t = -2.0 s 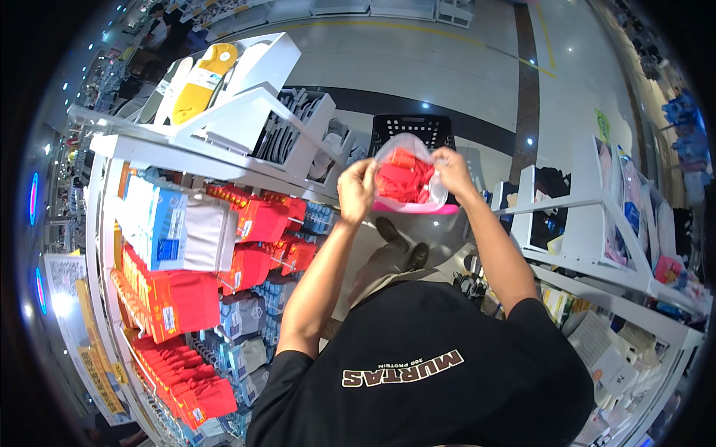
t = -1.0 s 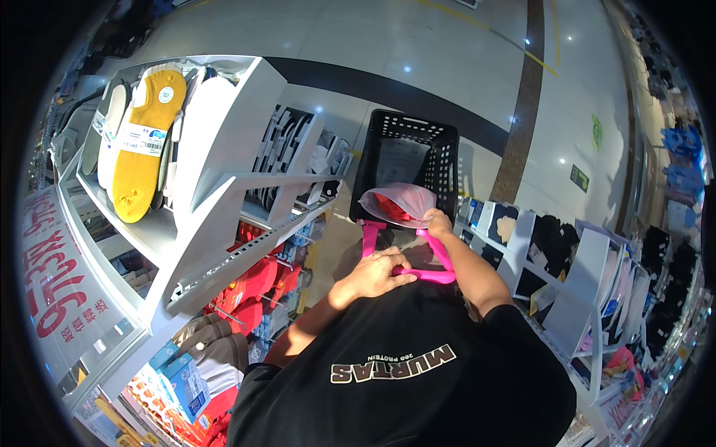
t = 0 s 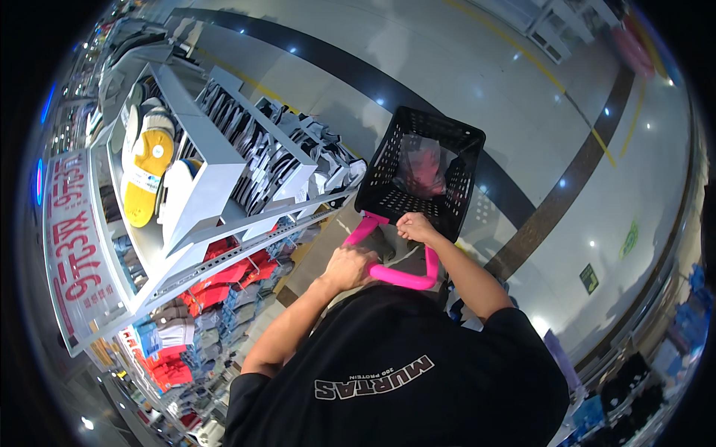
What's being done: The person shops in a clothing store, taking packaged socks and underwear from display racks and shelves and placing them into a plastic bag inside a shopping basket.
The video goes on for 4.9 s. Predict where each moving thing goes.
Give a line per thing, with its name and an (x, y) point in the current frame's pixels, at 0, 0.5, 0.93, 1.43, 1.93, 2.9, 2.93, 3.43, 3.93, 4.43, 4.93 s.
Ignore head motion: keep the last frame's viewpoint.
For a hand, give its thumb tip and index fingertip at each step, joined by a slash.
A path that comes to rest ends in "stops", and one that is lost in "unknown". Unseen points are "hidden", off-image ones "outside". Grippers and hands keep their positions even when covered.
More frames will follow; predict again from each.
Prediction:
black shopping basket with pink handle: (421, 174) (401, 123) (386, 102) (378, 71) (363, 65) (356, 89) (358, 85) (346, 71) (345, 85) (349, 77) (350, 63)
translucent printed plastic bag: hidden hidden hidden hidden hidden hidden hidden hidden (421, 105) (372, 87) (332, 62)
left hand: (377, 279)/(373, 262) (427, 198)/(421, 189) (423, 156)/(418, 144) (438, 98)/(428, 93) (413, 73)/(405, 72) (339, 117)/(325, 139) (339, 116)/(324, 137) (343, 124)/(337, 161) (343, 115)/(339, 159) (342, 114)/(332, 139) (323, 84)/(312, 102)
right hand: (398, 227)/(399, 229) (426, 202)/(439, 190) (416, 152)/(430, 142) (430, 91)/(438, 83) (410, 66)/(416, 60) (375, 98)/(385, 104) (381, 93)/(388, 96) (389, 87)/(390, 84) (389, 92)/(393, 91) (356, 62)/(364, 62) (315, 14)/(324, 13)

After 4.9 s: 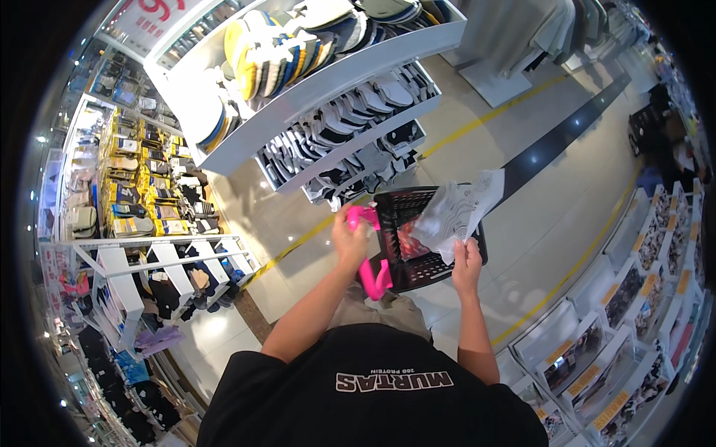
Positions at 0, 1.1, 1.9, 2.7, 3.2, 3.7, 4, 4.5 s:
black shopping basket with pink handle: (425, 239) hidden (432, 201) stops
translucent printed plastic bag: (456, 215) (438, 235) (287, 244) (316, 244) (342, 240) (330, 239) (326, 240) (323, 247)
left hand: (365, 223)/(353, 206) (386, 237)/(396, 221) (288, 243)/(295, 245) (294, 241)/(298, 242) (309, 247)/(308, 251) (305, 245)/(304, 250) (306, 248)/(300, 249) (299, 254)/(299, 255)
right hand: (459, 243)/(459, 252) (506, 270)/(492, 237) (320, 255)/(328, 239) (336, 232)/(337, 223) (355, 175)/(360, 165) (360, 116)/(386, 88) (382, 97)/(398, 84) (390, 102)/(397, 90)

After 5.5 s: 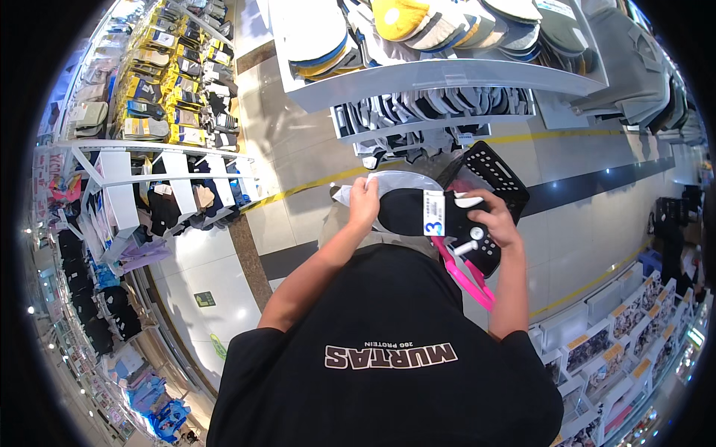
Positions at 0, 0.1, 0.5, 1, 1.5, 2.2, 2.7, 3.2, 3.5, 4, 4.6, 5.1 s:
translucent printed plastic bag: (386, 190) (383, 191) (358, 186) (387, 193) (381, 200) (375, 208) (377, 208) (376, 207) (373, 200) (374, 197) (381, 199) (370, 203)
bundle of black ankle socks: (431, 213) (427, 202) (412, 187) (388, 191) (386, 193) (376, 204) (379, 205) (379, 205) (375, 199) hidden hidden hidden
bundle of white ankle socks: hidden hidden hidden hidden hidden hidden hidden (503, 102) (488, 144) (394, 194) (379, 194) (371, 199)
left hand: (373, 180)/(372, 189) (376, 177)/(371, 186) (356, 177)/(353, 182) (373, 179)/(379, 186) (359, 184)/(360, 194) (346, 194)/(351, 201) (349, 194)/(352, 202) (349, 194)/(352, 203) (349, 187)/(352, 194) (372, 182)/(376, 189) (353, 185)/(358, 192) (345, 194)/(348, 202)
right hand: (473, 215)/(467, 199) (464, 205)/(458, 191) (446, 185)/(440, 175) (394, 195)/(399, 182) (400, 189)/(396, 176) (477, 95)/(487, 88) (466, 94)/(496, 85) (487, 98)/(508, 95) (515, 171)/(517, 156) (398, 203)/(405, 185) (391, 183)/(398, 169) (416, 116)/(439, 85)

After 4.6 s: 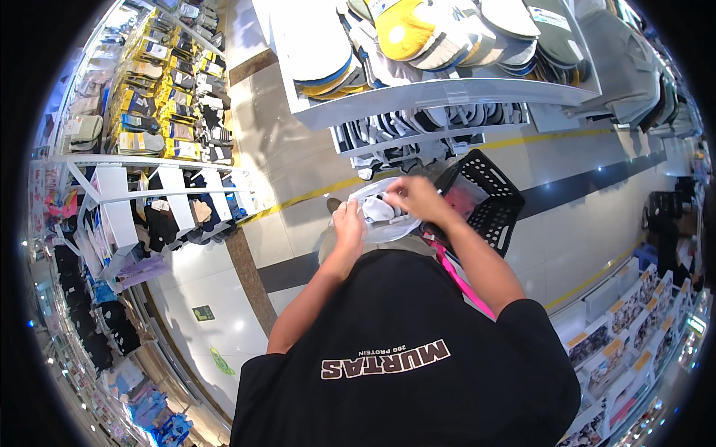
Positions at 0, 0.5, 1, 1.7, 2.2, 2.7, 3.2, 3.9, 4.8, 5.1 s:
translucent printed plastic bag: (380, 212) (369, 217) (375, 216) (369, 210) (368, 211) (380, 215) (380, 213) (371, 218) (374, 211) (367, 207)
bundle of white and grey ankle socks: hidden hidden hidden (470, 133) (393, 200) (379, 212) (380, 213) (371, 217) hidden hidden
bundle of grey, white and black ankle socks: hidden hidden hidden hidden hidden hidden hidden (440, 113) (389, 210) (377, 205)
left hand: (352, 200)/(357, 206) (344, 208)/(348, 217) (346, 207)/(349, 218) (343, 200)/(345, 212) (364, 192)/(366, 200) (356, 199)/(360, 209) (351, 203)/(356, 212) (342, 209)/(346, 219) (362, 196)/(366, 208) (358, 200)/(362, 209)
right hand: (390, 197)/(396, 182) (412, 128)/(433, 96) (412, 126)/(437, 95) (481, 139)/(486, 128) (407, 208)/(406, 185) (383, 229)/(382, 202) (393, 127)/(411, 101) (430, 107)/(446, 101) (405, 227)/(397, 201) (371, 231)/(367, 203)

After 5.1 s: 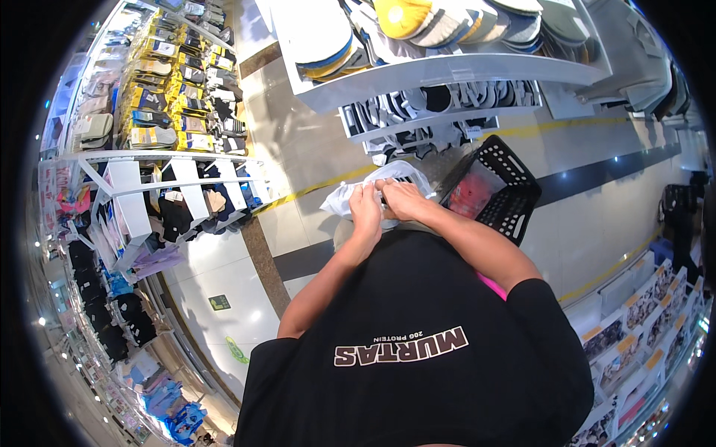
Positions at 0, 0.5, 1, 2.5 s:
translucent printed plastic bag: (378, 191) (391, 187) (388, 193) (391, 205)
right hand: (383, 215)/(379, 188) (379, 174)/(389, 170) (416, 217)/(417, 191) (428, 199)/(432, 191)

